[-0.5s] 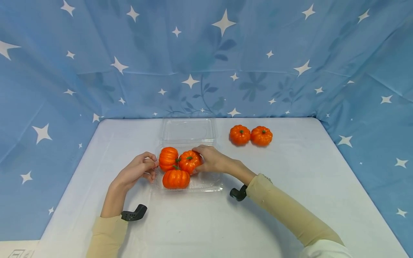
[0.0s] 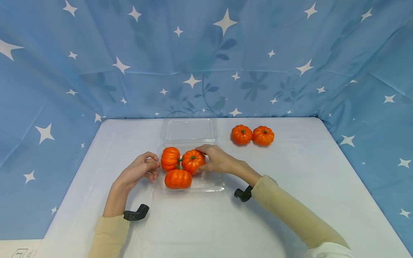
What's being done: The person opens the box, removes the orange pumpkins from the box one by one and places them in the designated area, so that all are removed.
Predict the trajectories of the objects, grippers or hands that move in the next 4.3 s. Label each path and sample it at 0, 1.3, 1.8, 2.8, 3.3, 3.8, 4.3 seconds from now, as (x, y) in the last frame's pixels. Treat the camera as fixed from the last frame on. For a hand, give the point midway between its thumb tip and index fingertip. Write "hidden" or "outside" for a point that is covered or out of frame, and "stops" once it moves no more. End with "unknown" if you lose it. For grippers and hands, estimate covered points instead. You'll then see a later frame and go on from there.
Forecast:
small orange pumpkin: (194, 161) (209, 158) (220, 156) (244, 152) (247, 152) stops
right hand: (199, 160) (216, 157) (228, 156) (253, 152) stops

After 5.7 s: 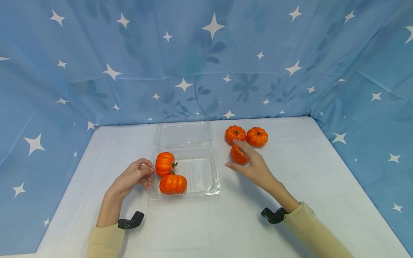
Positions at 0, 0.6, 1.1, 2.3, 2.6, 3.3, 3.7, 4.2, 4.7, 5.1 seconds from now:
small orange pumpkin: (173, 184) (173, 184) (173, 184) (173, 184) (174, 184) (178, 175) (189, 165) (211, 155) (228, 152) (238, 150)
right hand: (233, 153) (211, 163) (193, 171) (178, 182) (179, 181) (184, 173) (196, 163) (217, 157) (236, 153) (246, 152)

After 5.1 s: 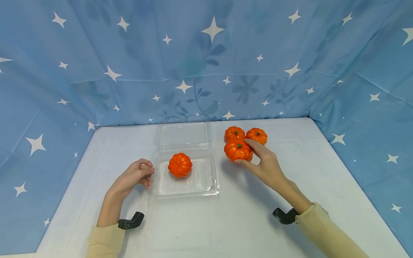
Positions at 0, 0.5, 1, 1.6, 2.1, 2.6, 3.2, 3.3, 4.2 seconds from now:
small orange pumpkin: (237, 150) (252, 148) (263, 147) (267, 150) (265, 153) stops
right hand: (245, 152) (260, 150) (271, 149) (274, 152) (273, 154) (272, 156) (271, 155) (270, 155) (260, 150)

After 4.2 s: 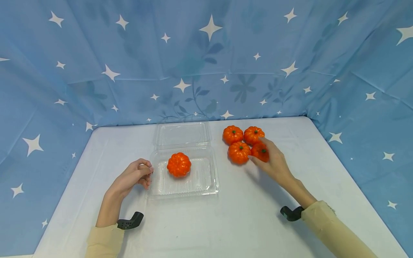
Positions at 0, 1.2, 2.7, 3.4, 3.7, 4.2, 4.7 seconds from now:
small orange pumpkin: (179, 165) (179, 165) (179, 165) (177, 166) (173, 168) (167, 173) (167, 177)
right hand: (259, 149) (226, 147) (193, 159) (187, 165) (185, 165) (176, 169) (174, 172)

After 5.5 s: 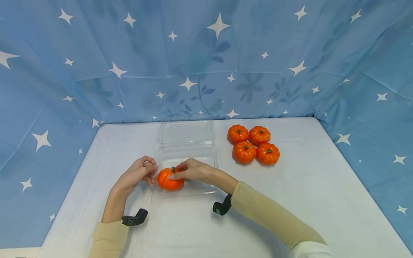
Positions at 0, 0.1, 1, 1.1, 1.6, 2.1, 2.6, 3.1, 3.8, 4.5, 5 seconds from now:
small orange pumpkin: (170, 179) (171, 180) (181, 173) (183, 173) (188, 172) (195, 172) (206, 170) (220, 165) (240, 164) (252, 168) (254, 171)
right hand: (175, 174) (175, 175) (184, 170) (185, 170) (191, 171) (199, 170) (209, 168) (224, 165) (245, 164) (258, 168) (260, 169)

